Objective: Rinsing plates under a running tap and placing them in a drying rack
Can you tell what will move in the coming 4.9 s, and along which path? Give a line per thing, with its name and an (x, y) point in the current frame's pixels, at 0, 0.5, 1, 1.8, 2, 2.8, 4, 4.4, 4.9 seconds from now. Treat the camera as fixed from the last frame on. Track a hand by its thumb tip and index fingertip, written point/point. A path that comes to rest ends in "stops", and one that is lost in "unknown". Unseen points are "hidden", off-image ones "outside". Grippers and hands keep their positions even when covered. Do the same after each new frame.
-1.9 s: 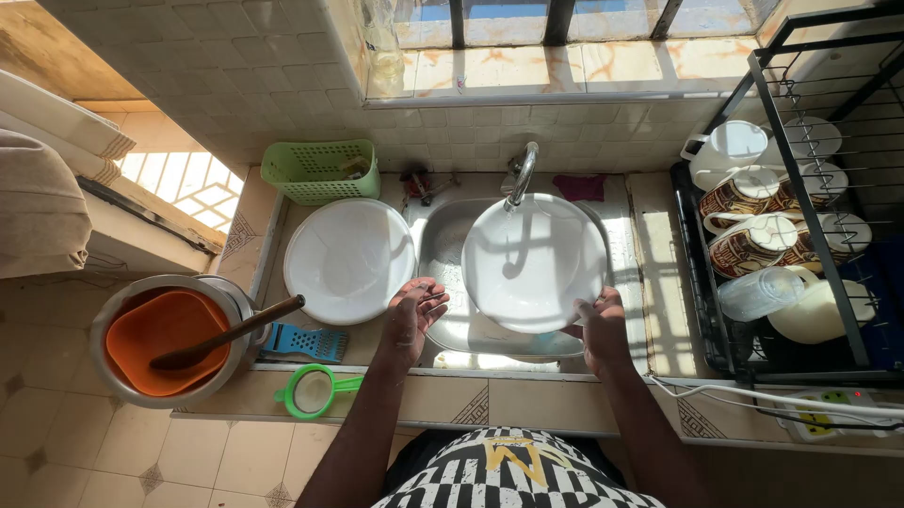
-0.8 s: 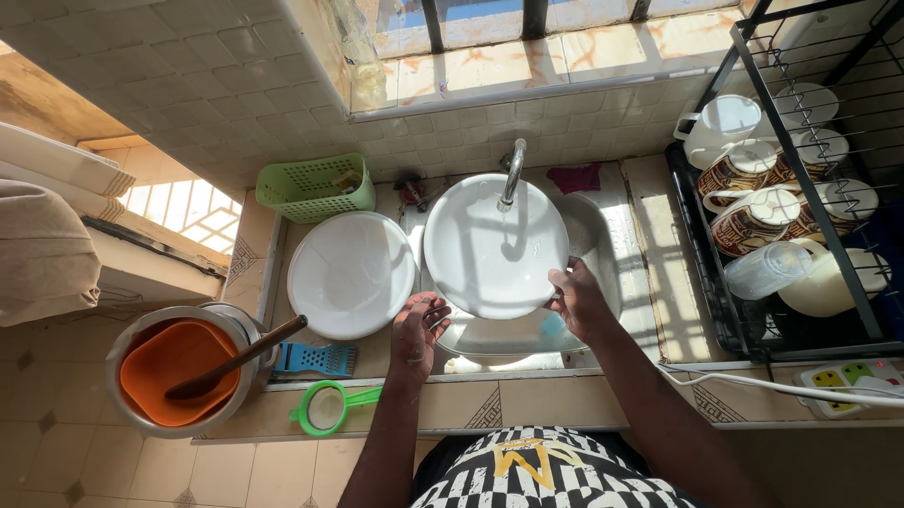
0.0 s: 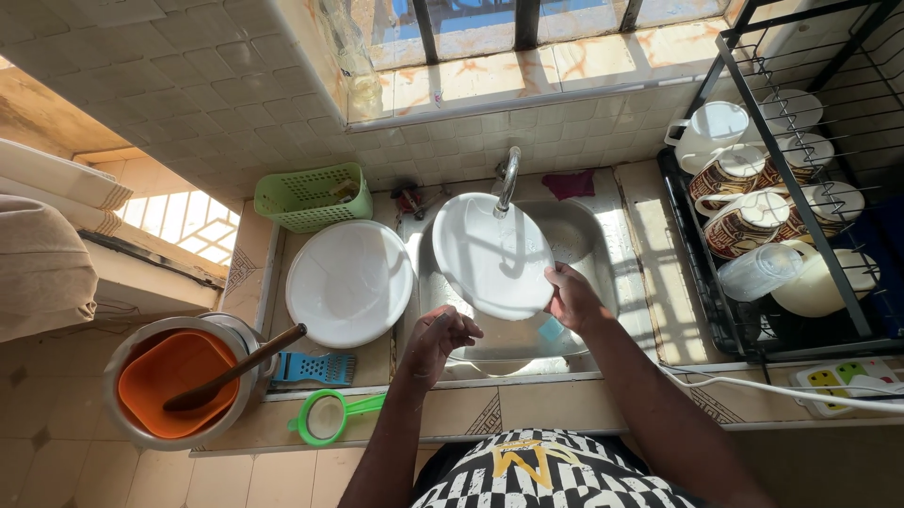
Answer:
white deep plate: (493, 255) (509, 254) (508, 259) (510, 242) (510, 251) (505, 240) (491, 262) (502, 258) (528, 261)
left hand: (452, 308)/(458, 329) (460, 308)/(471, 316) (511, 267)/(515, 255) (468, 252)/(479, 242) (472, 264)/(480, 253) (469, 239)/(481, 233) (433, 268)/(455, 252) (444, 260)/(448, 253) (468, 264)/(476, 264)
right hand: (544, 265)/(543, 263) (558, 255)/(565, 252) (519, 304)/(520, 301) (493, 305)/(474, 260) (484, 264)/(487, 236) (479, 263)/(475, 236) (538, 221)/(528, 240) (548, 225)/(541, 231) (571, 217)/(569, 228)

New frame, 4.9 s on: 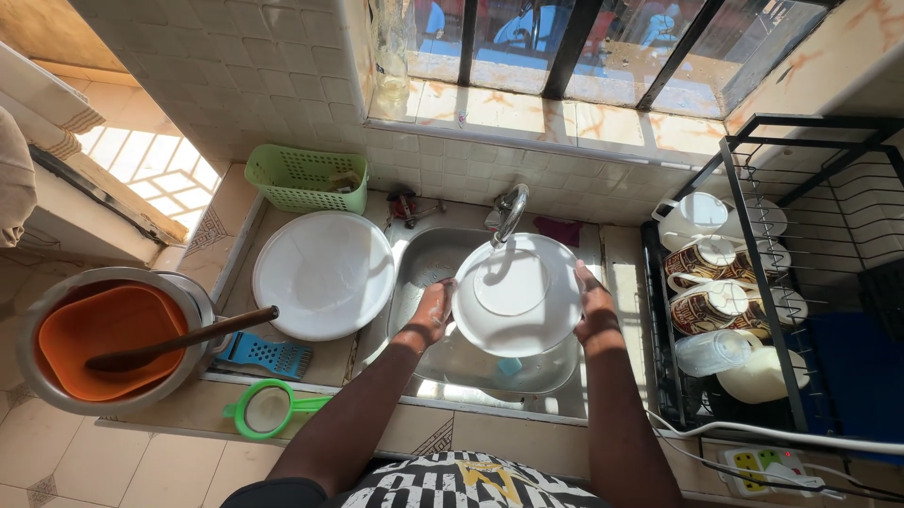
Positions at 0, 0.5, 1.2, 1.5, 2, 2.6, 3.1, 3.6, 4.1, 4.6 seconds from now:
white deep plate: (517, 294) (495, 282) (475, 267) (489, 275) (516, 287) (646, 252) outside (883, 151) (887, 150) hidden
left hand: (455, 282)/(462, 284) (444, 265)/(451, 259) (409, 249)/(418, 244) (431, 260)/(429, 248) (462, 300)/(471, 296) (508, 325)/(521, 324) (473, 342)/(484, 338) (462, 337)/(469, 336) (463, 338)/(470, 338) (448, 338)/(460, 335)
right hand: (572, 262)/(565, 272) (549, 271)/(540, 274) (538, 255)/(536, 250) (546, 263)/(550, 255) (591, 266)/(579, 256) (722, 216)/(732, 218) outside outside outside (796, 157)/(795, 126)

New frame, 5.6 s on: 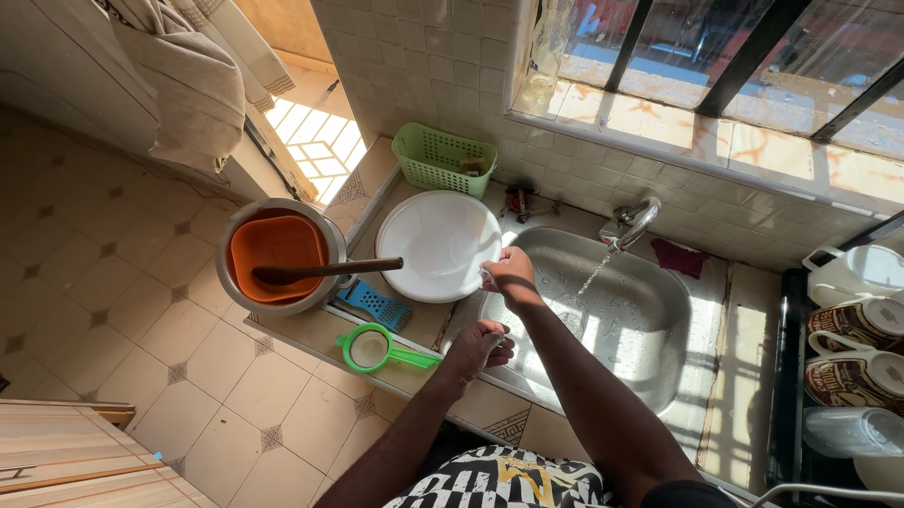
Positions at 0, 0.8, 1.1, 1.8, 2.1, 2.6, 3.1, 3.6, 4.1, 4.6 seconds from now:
white deep plate: (439, 246) (561, 301) (573, 318) (619, 327) (641, 320) (653, 301) (649, 281) (659, 273) (659, 278) (626, 294)
left hand: (503, 333)/(508, 332) (508, 325)/(511, 322) (505, 320)/(508, 309) (512, 305)/(515, 304) (514, 304)/(516, 303) (509, 301)/(511, 301) stops
right hand: (484, 263)/(494, 260) (614, 332)/(619, 331) (629, 352)/(637, 347) (668, 369)/(684, 367) (680, 369)/(701, 370) (675, 354)/(687, 356) (663, 336)/(672, 337) (669, 325)/(678, 326) (672, 332)/(677, 332) (657, 349)/(660, 348)

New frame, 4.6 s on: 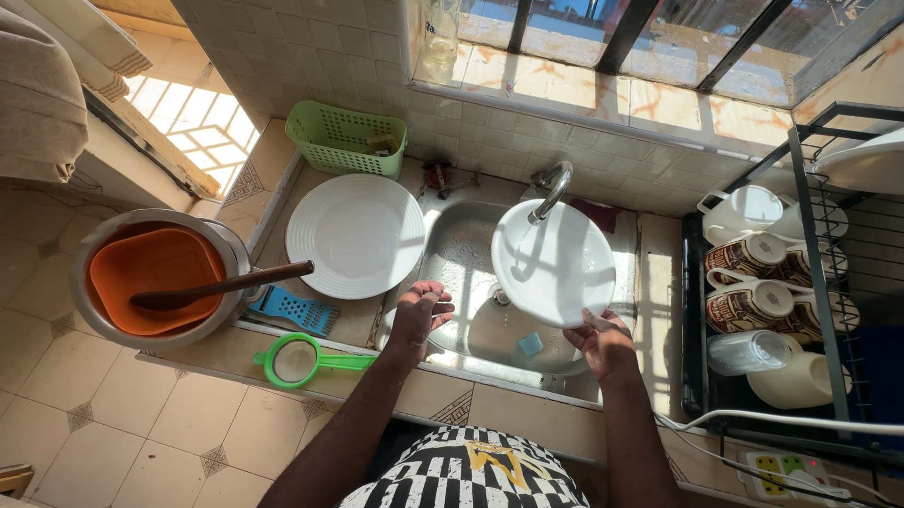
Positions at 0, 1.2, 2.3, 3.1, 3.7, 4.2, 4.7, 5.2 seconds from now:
white deep plate: (554, 262) (481, 231) (526, 281) (516, 275) (510, 275) (520, 261) (509, 272) (499, 264)
left hand: (436, 290)/(439, 290) (417, 289)/(423, 284) (517, 275)/(517, 267) (511, 260)/(531, 256) (506, 263)/(521, 257) (510, 233)/(527, 243) (499, 264)/(508, 278) (455, 257)/(475, 245)
right hand: (587, 309)/(590, 307) (533, 245)/(539, 237) (542, 287)/(554, 283) (506, 269)/(511, 239) (528, 226)/(535, 224) (508, 264)/(513, 235) (535, 238)/(538, 217) (552, 236)/(558, 227)

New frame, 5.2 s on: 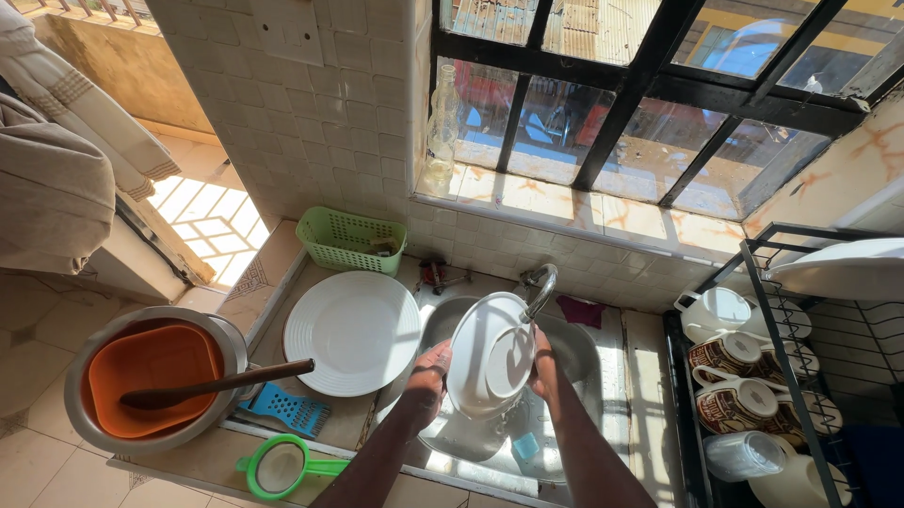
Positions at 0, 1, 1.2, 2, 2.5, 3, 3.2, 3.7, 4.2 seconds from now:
white deep plate: (492, 354) (545, 366) (542, 366) (468, 324) (471, 321) (487, 321) (488, 317) (482, 314) (483, 332)
left hand: (451, 348)/(470, 336) (490, 354)/(491, 346) (483, 352)/(483, 341) (418, 315)/(414, 300) (420, 310)/(404, 300) (433, 329)/(419, 318) (436, 333)/(421, 323) (428, 336)/(415, 323) (429, 339)/(421, 321)
right hand: (541, 327)/(547, 318) (612, 351)/(607, 351) (618, 360)/(608, 365) (521, 321)/(518, 320) (528, 315)/(529, 308) (555, 299)/(553, 298) (558, 290)/(555, 287) (546, 278)/(542, 277) (548, 313)/(544, 310)

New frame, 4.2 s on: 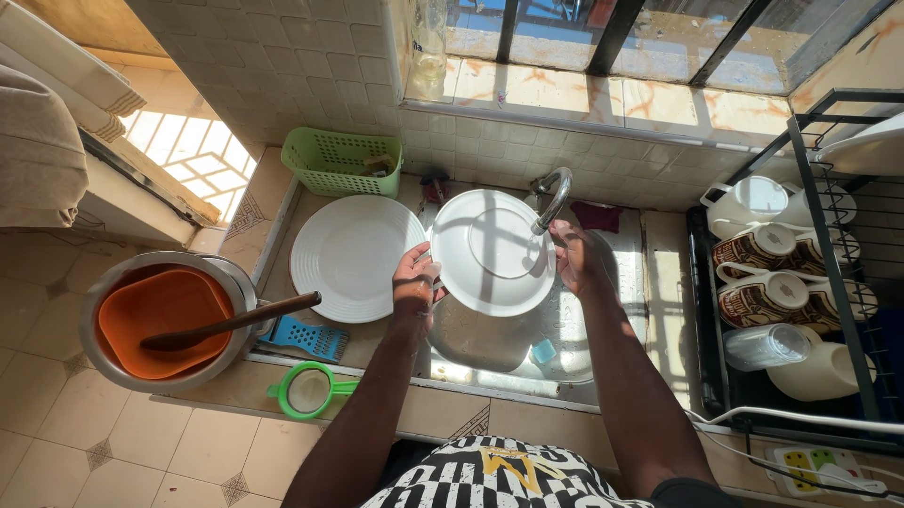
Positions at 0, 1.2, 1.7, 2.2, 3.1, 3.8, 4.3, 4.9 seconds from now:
white deep plate: (493, 253) (556, 283) (736, 254) outside outside outside outside hidden
left hand: (436, 265)/(426, 248) (480, 300)/(481, 298) (511, 336)/(526, 329) (496, 334)/(514, 328) (480, 327)/(495, 320) (480, 324)/(496, 318) (456, 319)/(469, 312) (424, 330)/(429, 324)
right hand: (562, 227)/(557, 223) (599, 297)/(610, 257) (826, 220)/(855, 226) outside outside outside (746, 178)/(748, 172) (421, 271)/(432, 260)

